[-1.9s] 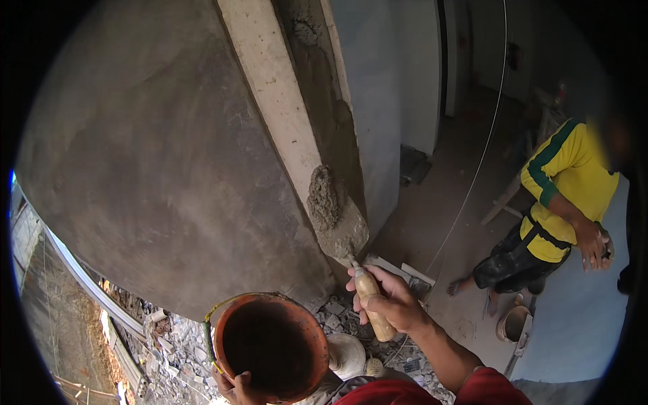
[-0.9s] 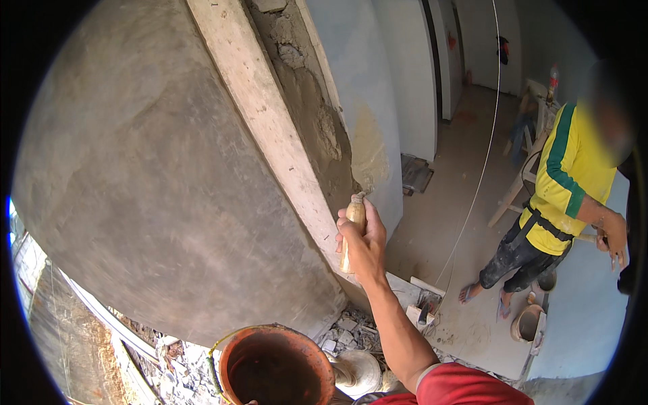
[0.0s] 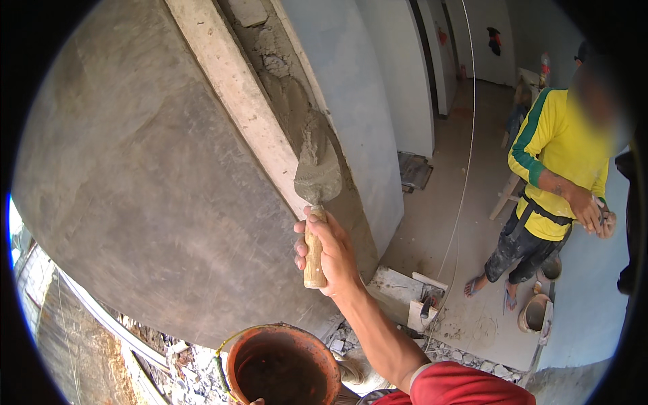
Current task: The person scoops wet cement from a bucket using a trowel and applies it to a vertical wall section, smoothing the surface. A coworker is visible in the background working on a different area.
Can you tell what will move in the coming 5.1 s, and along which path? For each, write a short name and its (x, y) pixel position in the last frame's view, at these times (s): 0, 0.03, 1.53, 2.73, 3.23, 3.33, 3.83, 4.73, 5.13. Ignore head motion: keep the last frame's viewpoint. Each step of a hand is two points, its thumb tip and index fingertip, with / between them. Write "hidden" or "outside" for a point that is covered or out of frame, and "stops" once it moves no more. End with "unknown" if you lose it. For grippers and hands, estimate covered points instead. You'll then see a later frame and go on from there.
wooden-handled trowel: (317, 197) (316, 197) (354, 199) (351, 221) (372, 246) (365, 211) (348, 190) (433, 181) (381, 187)
right hand: (312, 217)/(304, 211) (312, 219)/(304, 212) (351, 231)/(345, 216) (366, 257)/(349, 242) (373, 279)/(366, 267) (368, 238)/(357, 232) (356, 195)/(337, 200) (392, 213)/(401, 189) (358, 218)/(364, 196)

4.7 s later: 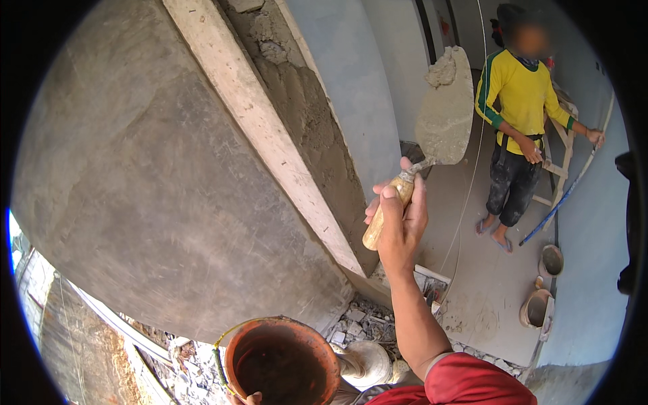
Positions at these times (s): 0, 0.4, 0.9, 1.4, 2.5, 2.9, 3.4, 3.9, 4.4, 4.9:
orange plastic bucket: (281, 363) (282, 364) (282, 362) (280, 365) (277, 356) (277, 352) (278, 357) (279, 369) (285, 371) (296, 374)
wooden-handled trowel: (427, 161) (376, 170) (352, 174) (341, 161) (335, 168) (316, 172) (331, 222) (340, 199) (341, 315) (319, 369)
left hand: (255, 394)/(239, 382) (254, 394)/(238, 381) (254, 391)/(234, 378) (254, 394)/(231, 382) (250, 384)/(235, 372) (250, 382)/(230, 368) (251, 387)/(232, 374) (256, 400)/(239, 387) (270, 402)/(259, 390) (286, 404)/(272, 390)
right hand: (386, 194)/(395, 170) (353, 202)/(359, 179) (360, 178)/(340, 184) (371, 175)/(334, 169) (343, 192)/(333, 195) (331, 187)/(327, 193) (343, 230)/(332, 235) (349, 209)/(342, 213) (358, 331)/(359, 328) (334, 377)/(328, 366)

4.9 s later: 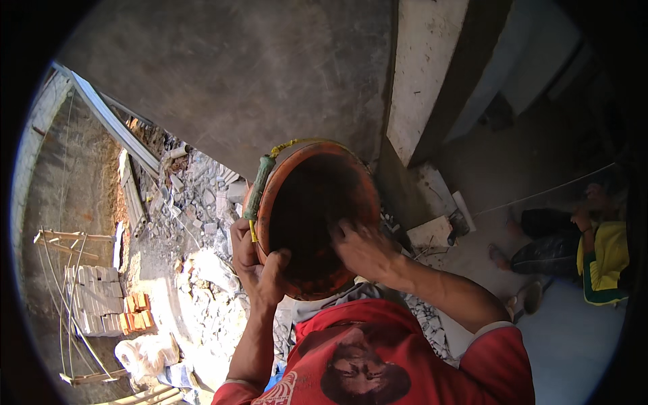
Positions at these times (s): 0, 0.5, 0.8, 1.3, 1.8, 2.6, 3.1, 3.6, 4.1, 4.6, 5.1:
orange plastic bucket: (316, 220) (313, 222) (315, 225) (310, 224) (315, 223) (310, 216) (307, 208) (308, 211) stops
wooden-handled trowel: (330, 225) (348, 229) (374, 209) (384, 219) (347, 264) (495, 149) hidden (543, 15) (512, 3) (478, 11) outside
left hand: (284, 255)/(272, 228) (279, 257)/(266, 231) (289, 262)/(275, 235) (286, 260)/(270, 232) (291, 256)/(275, 228) (269, 241)/(263, 212) (263, 239)/(247, 213) (265, 244)/(249, 219) stops
right hand: (342, 243)/(341, 227) (369, 250)/(366, 236) (392, 233)/(394, 223) (405, 244)/(409, 234) (360, 268)/(370, 272) (494, 215)/(475, 163) unknown

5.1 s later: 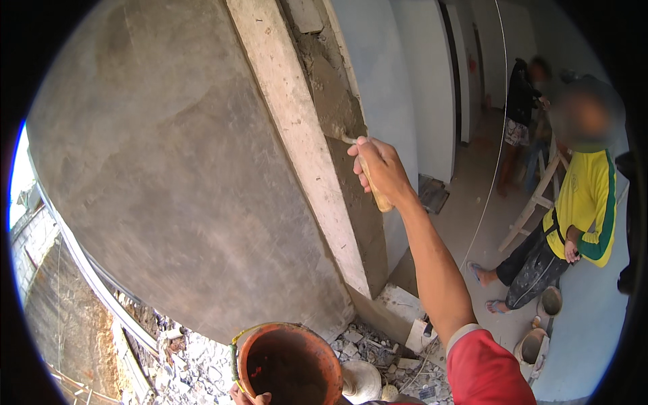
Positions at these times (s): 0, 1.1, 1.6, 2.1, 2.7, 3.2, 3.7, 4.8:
orange plastic bucket: (290, 367) (290, 368) (288, 373) (287, 380) (288, 379) (288, 376) (293, 377) (293, 372)
wooden-handled trowel: (342, 136) (342, 174) (344, 339) (336, 370) (332, 395) (350, 359) (437, 222) (390, 133)
left hand: (263, 395)/(247, 381) (264, 398)/(247, 384) (270, 400)/(258, 386) (276, 404)/(260, 390) (276, 404)/(260, 390) (263, 401)/(250, 384) stops
right hand: (363, 143)/(354, 158) (359, 182)/(351, 198) (363, 346)/(367, 338) (362, 374)/(356, 368) (341, 396)/(351, 391) (380, 371)/(363, 368) (421, 270)/(417, 231) (402, 135)/(384, 137)

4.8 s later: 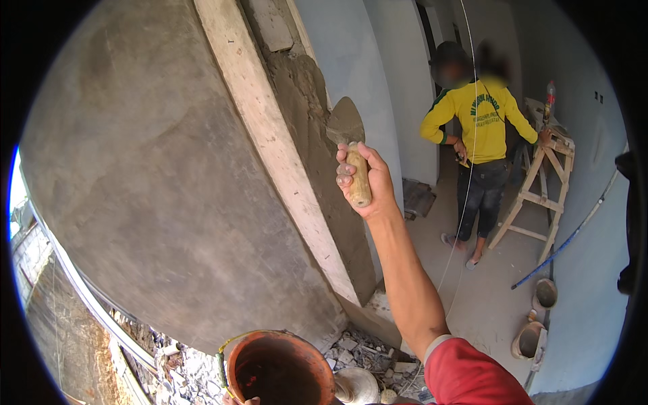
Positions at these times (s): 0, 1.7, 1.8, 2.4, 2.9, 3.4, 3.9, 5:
orange plastic bucket: (279, 372) (278, 370) (278, 369) (276, 367) (276, 368) (278, 370) (278, 368) (279, 355)
wooden-handled trowel: (350, 142) (337, 163) (335, 168) (345, 192) (342, 153) (312, 142) (394, 92) (310, 367)
left hand: (251, 398)/(238, 386) (252, 396)/(239, 386) (251, 396)/(238, 385) (248, 392)/(231, 379) (247, 396)/(234, 384) (250, 397)/(237, 385) (250, 397)/(236, 385) (245, 387)/(230, 370)
right hand: (361, 142)/(345, 146) (349, 167)/(342, 183) (347, 170)/(341, 186) (354, 197)/(344, 209) (340, 157)/(331, 162) (316, 145)/(300, 156) (378, 111)/(368, 97) (335, 379)/(328, 371)

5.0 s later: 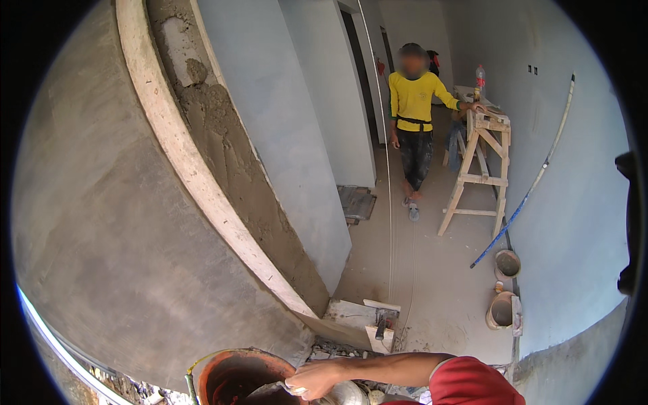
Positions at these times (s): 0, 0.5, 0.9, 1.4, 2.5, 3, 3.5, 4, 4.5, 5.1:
orange plastic bucket: (248, 381) (250, 381) (244, 378) (236, 366) (244, 374) (242, 388) (240, 374) (244, 366) (245, 373) (244, 377)
wooden-handled trowel: (279, 387) (276, 394) hidden hidden hidden (267, 402) hidden hidden hidden (305, 399)
left hand: outside/(207, 404) outside/(201, 402) outside/(197, 400) outside/(198, 397) (224, 400)/(217, 389) outside/(216, 399) outside/(201, 391) (209, 401)/(201, 387) outside/(199, 390) outside/(201, 395)
right hand: (306, 394)/(298, 387) outside/(291, 403) outside/(298, 400) outside unknown

